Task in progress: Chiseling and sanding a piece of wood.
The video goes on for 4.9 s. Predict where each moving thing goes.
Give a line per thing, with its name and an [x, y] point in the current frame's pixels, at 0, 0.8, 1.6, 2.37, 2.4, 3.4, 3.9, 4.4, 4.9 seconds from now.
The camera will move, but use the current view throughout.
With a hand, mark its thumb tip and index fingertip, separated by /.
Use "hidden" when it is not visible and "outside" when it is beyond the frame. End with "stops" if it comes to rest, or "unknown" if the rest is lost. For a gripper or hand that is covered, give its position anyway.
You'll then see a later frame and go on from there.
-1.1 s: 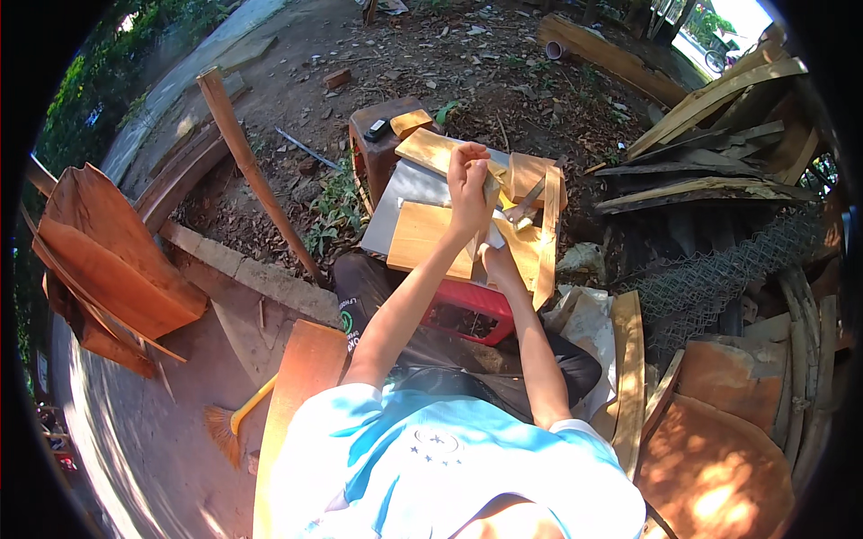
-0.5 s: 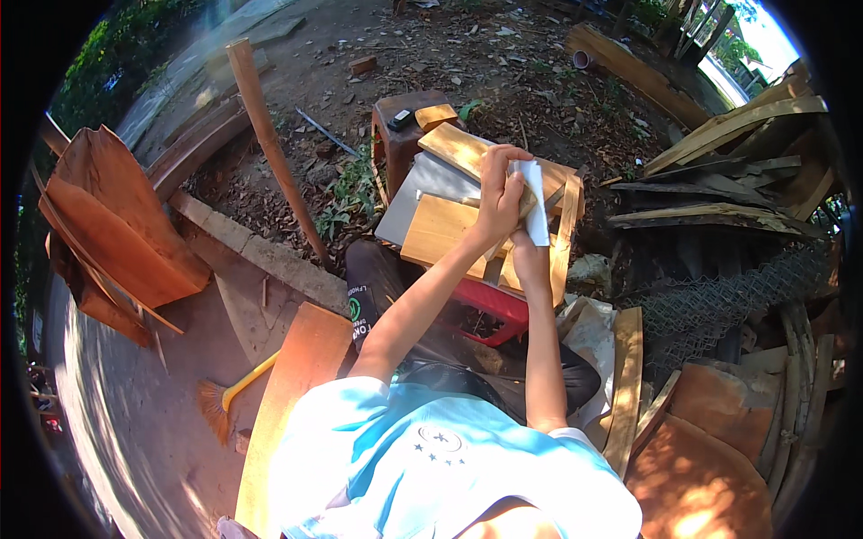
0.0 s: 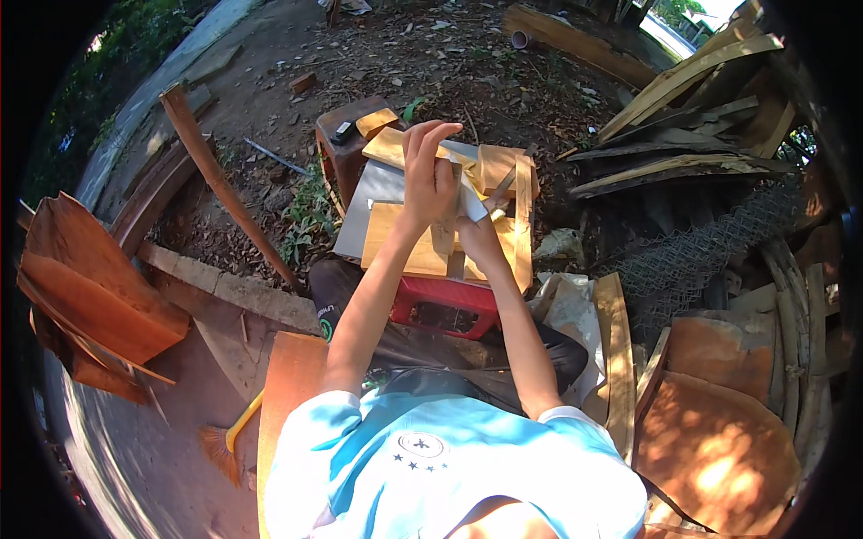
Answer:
flat wooden piece: [444, 222] [438, 208] [427, 173] [438, 184] [440, 179] [434, 189] [457, 192] [453, 192] [444, 188]
white-backed sandpaper sheet: [472, 202] [447, 239] [408, 175] [436, 203] [436, 189] [455, 187] [474, 196] [479, 185] [462, 157]
left hand: [441, 159]/[455, 128] [409, 149]/[409, 133] [403, 140]/[410, 147] [422, 135]/[433, 109] [423, 136]/[435, 110] [407, 138]/[417, 142] [446, 144]/[456, 150] [445, 147]/[455, 154] [426, 140]/[438, 146]
right hand: [452, 201]/[449, 185] [448, 260]/[445, 228] [408, 203]/[411, 148] [435, 216]/[439, 182] [433, 206]/[438, 170] [446, 200]/[441, 173] [462, 212]/[461, 183] [462, 203]/[456, 175] [447, 187]/[446, 162]

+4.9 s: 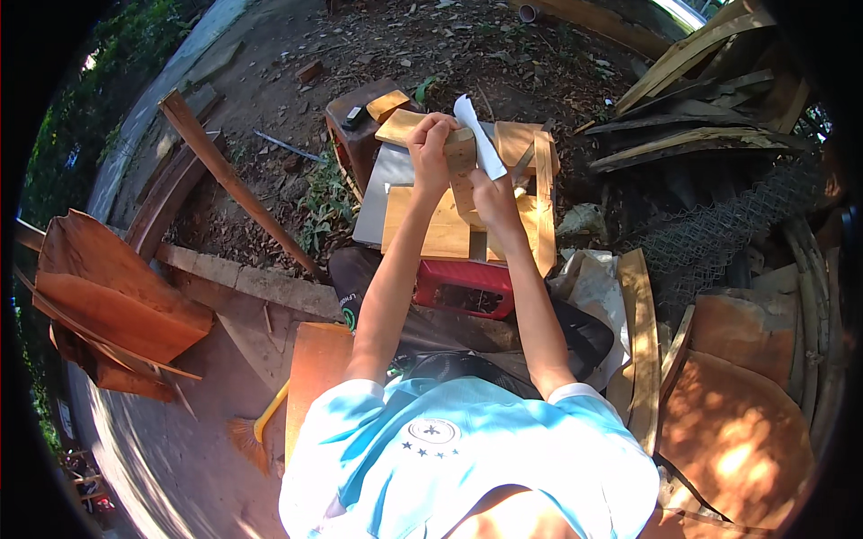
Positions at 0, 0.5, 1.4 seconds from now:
flat wooden piece: [464, 171] [460, 163] [498, 187]
left hand: [442, 123]/[456, 129] [436, 131]/[450, 141] [492, 204]/[479, 183]
right hand: [467, 171]/[465, 144] [464, 179]/[459, 151] [475, 206]/[467, 197]

